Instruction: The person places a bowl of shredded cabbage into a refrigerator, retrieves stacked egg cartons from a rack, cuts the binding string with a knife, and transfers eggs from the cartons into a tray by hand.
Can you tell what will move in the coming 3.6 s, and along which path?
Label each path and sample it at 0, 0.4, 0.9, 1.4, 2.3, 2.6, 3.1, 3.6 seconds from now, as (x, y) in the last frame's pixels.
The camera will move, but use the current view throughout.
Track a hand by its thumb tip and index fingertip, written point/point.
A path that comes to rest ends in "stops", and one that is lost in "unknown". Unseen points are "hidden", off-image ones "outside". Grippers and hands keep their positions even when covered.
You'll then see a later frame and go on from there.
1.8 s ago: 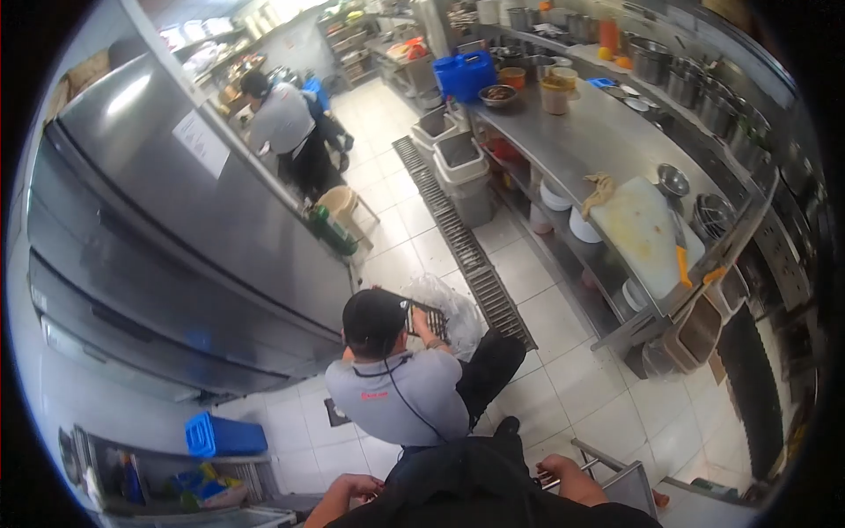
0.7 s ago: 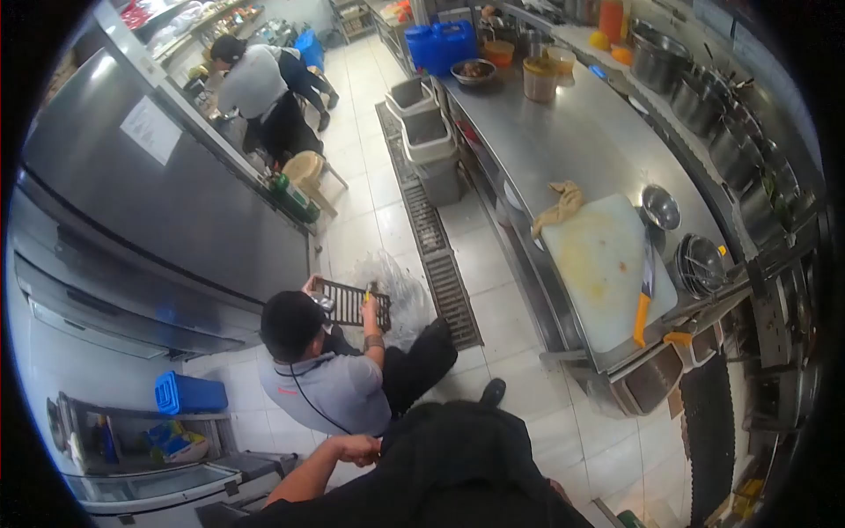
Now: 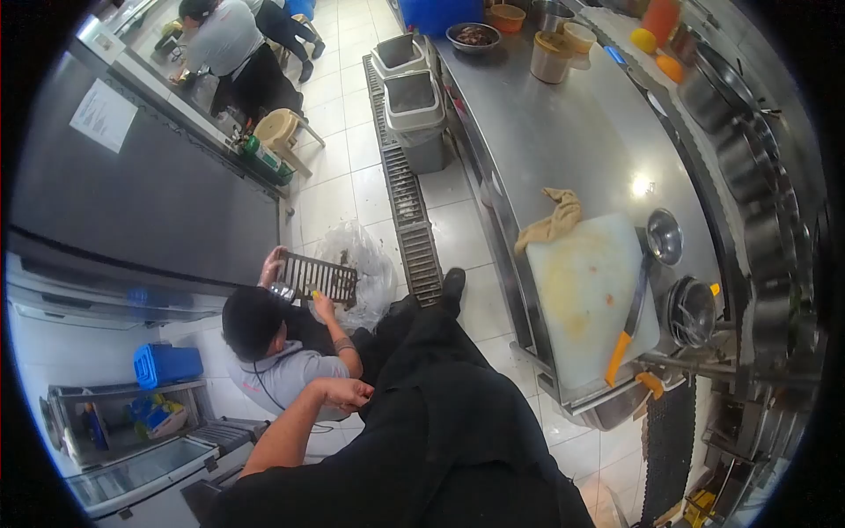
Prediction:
left hand: (373, 408)/(371, 404) (359, 312)/(356, 314) (321, 241)/(324, 241) (272, 208)/(280, 196) (260, 91)/(259, 96) (272, 79)/(273, 85) (281, 45)/(285, 49) (297, 43)/(297, 48)
right hand: (514, 433)/(511, 437) (504, 333)/(502, 338) (471, 184)/(465, 187) (390, 94)/(384, 96) (312, 74)/(319, 78) (309, 66)/(314, 70) (317, 38)/(321, 42) (333, 21)/(337, 25)

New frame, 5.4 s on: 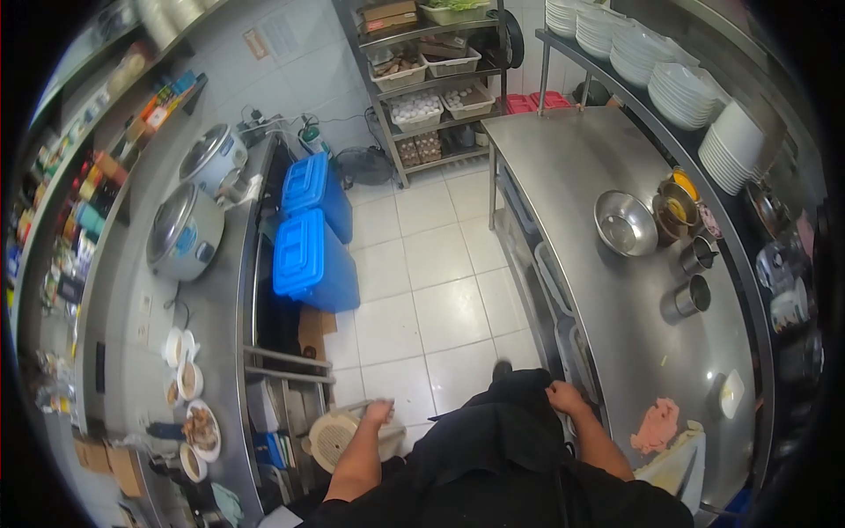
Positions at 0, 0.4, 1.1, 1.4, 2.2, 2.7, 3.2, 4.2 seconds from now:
white plastic tray lined with brown cardboard: (467, 100) (467, 100) (467, 100) (467, 100) (472, 104) (461, 114) (424, 137) (489, 157)
shallow steel mixing bowl: (625, 223) (625, 223) (625, 223) (625, 223) (625, 223) (625, 223) (625, 223) (614, 190)
left hand: (393, 401)/(395, 407) (407, 323)/(401, 330) (402, 209)/(398, 220) (444, 117)/(443, 129) (457, 121)/(461, 122) (435, 135)/(438, 139) (376, 161)/(380, 165) (423, 161)/(431, 166)
right hand: (546, 390)/(551, 392) (503, 195)/(507, 188) (486, 135)/(491, 117) (489, 135)/(492, 121) (489, 138)/(493, 127) (491, 134)/(493, 122) (484, 131)/(498, 122) (590, 201)/(601, 203)

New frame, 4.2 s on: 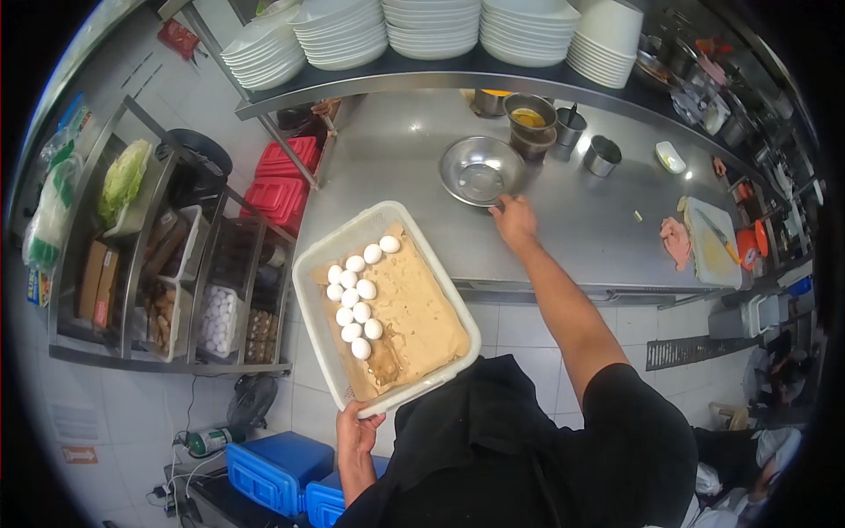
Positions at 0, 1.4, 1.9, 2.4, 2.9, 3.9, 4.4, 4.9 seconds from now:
white plastic tray lined with brown cardboard: (385, 306) (478, 227) (499, 220) stops
shallow steel mixing bowl: (481, 170) (476, 123) stops
left hand: (361, 401)/(365, 388) (506, 305)/(495, 315) (444, 326)/(436, 320) (271, 413)/(276, 408) (280, 450)/(288, 453) (279, 438)/(281, 442) (287, 440)/(290, 443) (280, 429)/(283, 431)
right hand: (495, 211)/(502, 199) (556, 240)/(551, 242) (554, 210)/(564, 189) (258, 334)/(246, 324) (244, 339)/(248, 339) (247, 350)/(248, 336) (247, 349)/(250, 342) (254, 335)/(258, 337)

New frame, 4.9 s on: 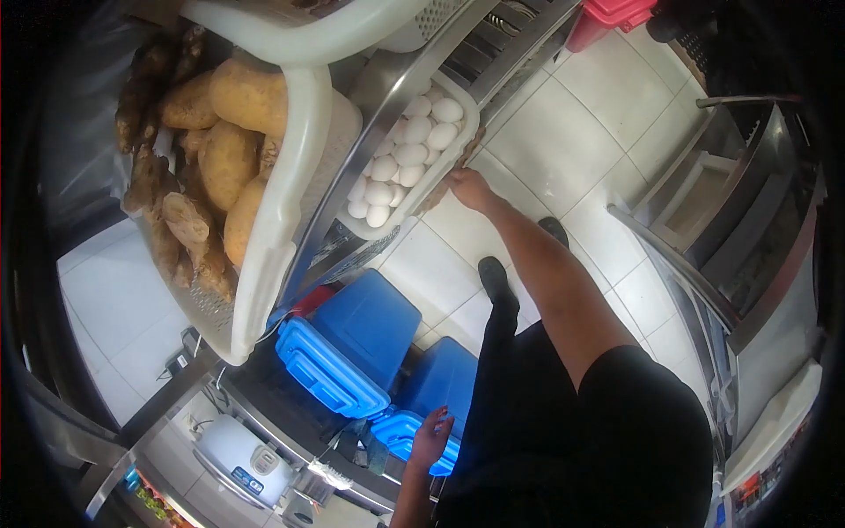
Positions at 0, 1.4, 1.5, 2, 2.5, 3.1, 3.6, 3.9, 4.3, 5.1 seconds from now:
stack of brown egg cartons: (446, 178) (466, 173) (470, 176) (477, 188) (476, 184) (537, 277) (585, 396) (589, 467) outside (733, 504)
black binding string: hidden hidden hidden (450, 202) (464, 179) (539, 279) (585, 405) (590, 478) outside hidden
left hand: (451, 420)/(444, 408) (446, 427)/(442, 417) (446, 429)/(442, 421) (443, 427)/(440, 420) (442, 440)/(441, 432) (375, 409)/(378, 402) (399, 388)/(397, 380) (501, 424)/(500, 405) (657, 517)/(677, 518) (722, 491)/(728, 483)
right hand: (441, 178)/(441, 178) (437, 178)/(444, 165) (445, 185)/(449, 175) (443, 185)/(446, 193) (445, 184)/(456, 190) (532, 298)/(530, 301) (587, 423)/(586, 415) (590, 498)/(589, 492) outside unknown

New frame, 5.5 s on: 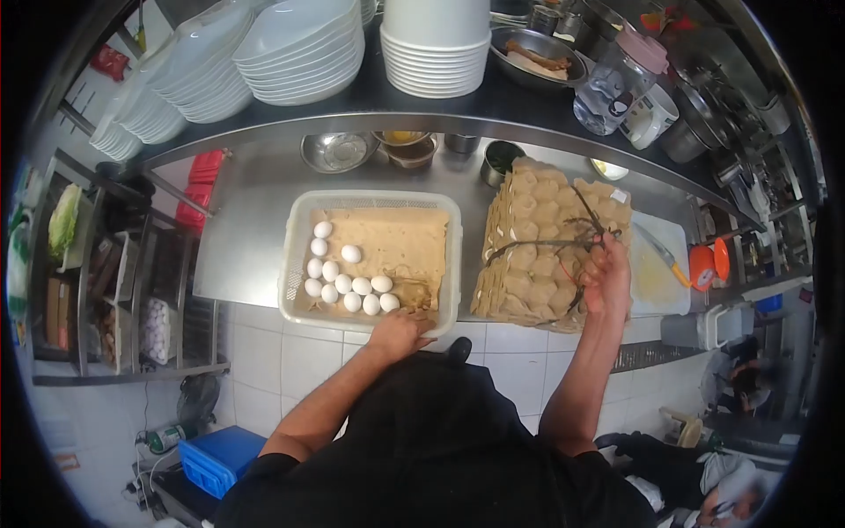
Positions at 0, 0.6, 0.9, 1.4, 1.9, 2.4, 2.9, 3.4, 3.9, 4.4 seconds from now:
white plastic tray lined with brown cardboard: (371, 261) (389, 256) (392, 253) stops
chef's knife with orange handle: (664, 256) (664, 256) (664, 256) (664, 256) (664, 256) (659, 258) (684, 305) (632, 295) (632, 288) (631, 288)
black binding string: (589, 240) (576, 228) (570, 230) (570, 230) (570, 230) (575, 235) (576, 234) (582, 230) stops
left hand: (429, 341)/(429, 326) (460, 334)/(454, 319) (468, 328)/(459, 314) (537, 268)/(539, 238) (593, 248)/(599, 218) (599, 248)/(600, 236) (610, 245)/(600, 242) (606, 236)/(599, 231) stops
right hand: (609, 233)/(604, 242) (595, 236)/(590, 244) (593, 274)/(592, 258) (659, 294)/(660, 289) (677, 281)/(690, 268) (667, 281)/(670, 258) (685, 325)/(677, 331) (639, 305)/(632, 314) stops

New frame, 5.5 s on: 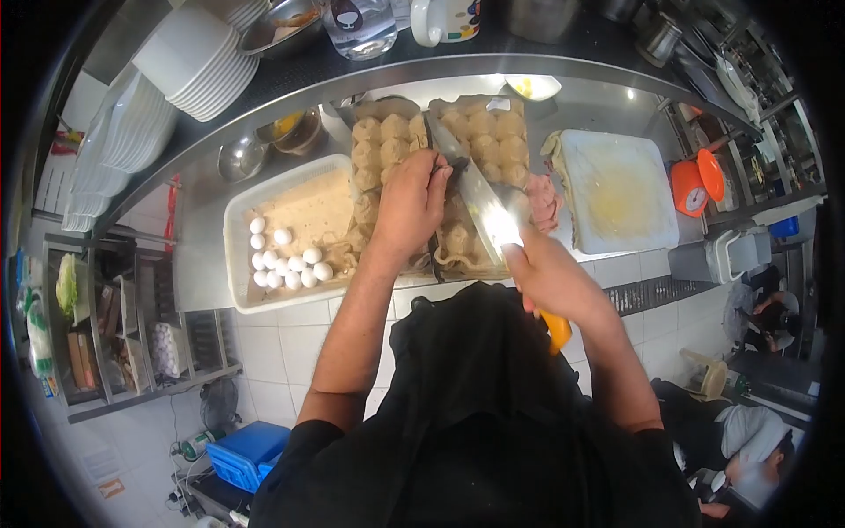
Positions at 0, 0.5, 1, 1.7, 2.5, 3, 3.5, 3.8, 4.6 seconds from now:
chef's knife with orange handle: (499, 228) (488, 219) (513, 229) (449, 167) (438, 161) (452, 177) (416, 156) (419, 158) (566, 206)
black binding string: (448, 166) (446, 163) (417, 154) (414, 165) (409, 171) (414, 175) (417, 175) (421, 176) (405, 229)
left hand: (445, 171)/(439, 167) (443, 170)/(437, 166) (424, 160)/(416, 161) (414, 176)/(406, 162) (403, 181)/(399, 166) (406, 182)/(402, 167) (409, 181)/(405, 166) (410, 181)/(407, 166) (388, 193)/(384, 185)
right hand: (506, 245)/(512, 253) (498, 237)/(504, 247) (526, 245)/(530, 253) (479, 185)/(493, 186) (460, 181)/(474, 180) (472, 193)/(486, 194) (455, 186)/(467, 190) (459, 189)/(471, 189) (592, 238)/(597, 250)

